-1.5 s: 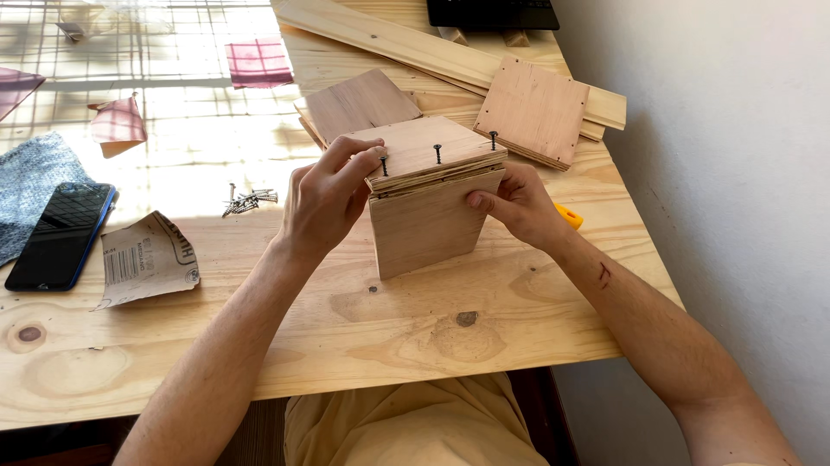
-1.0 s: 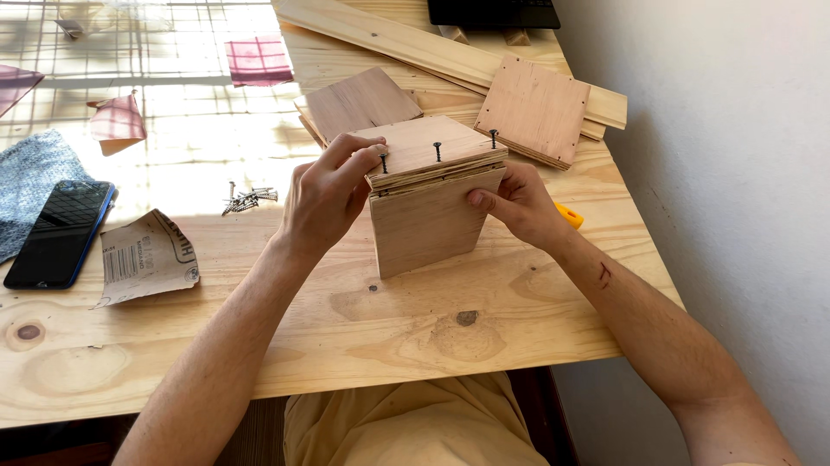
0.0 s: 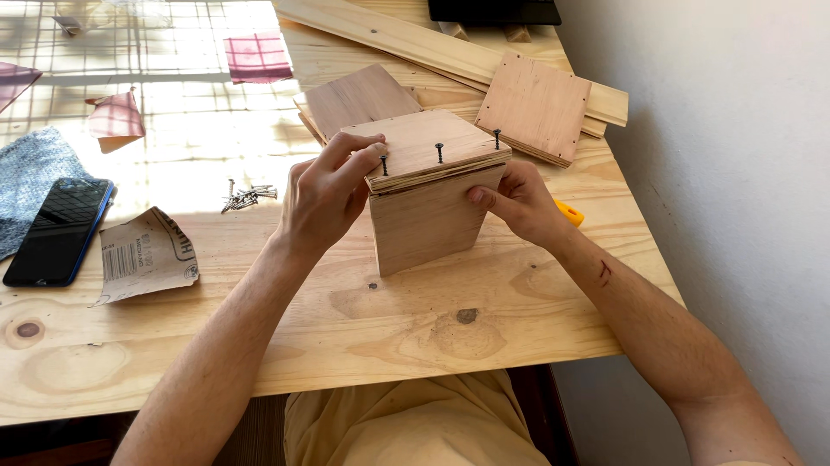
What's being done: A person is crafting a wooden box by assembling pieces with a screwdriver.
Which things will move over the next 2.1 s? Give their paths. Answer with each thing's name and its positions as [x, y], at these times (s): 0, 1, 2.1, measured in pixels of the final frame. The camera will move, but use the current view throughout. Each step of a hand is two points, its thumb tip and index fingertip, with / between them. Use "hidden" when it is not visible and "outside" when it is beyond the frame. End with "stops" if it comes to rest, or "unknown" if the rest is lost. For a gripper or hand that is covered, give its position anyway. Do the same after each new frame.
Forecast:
plywood panel with three black screws: [425, 144] [425, 148] [415, 116]
left hand: [372, 164]/[377, 166] [375, 166]/[383, 166] [371, 152]/[364, 154]
right hand: [464, 193]/[457, 182] [464, 192]/[455, 184] [461, 253]/[439, 176]

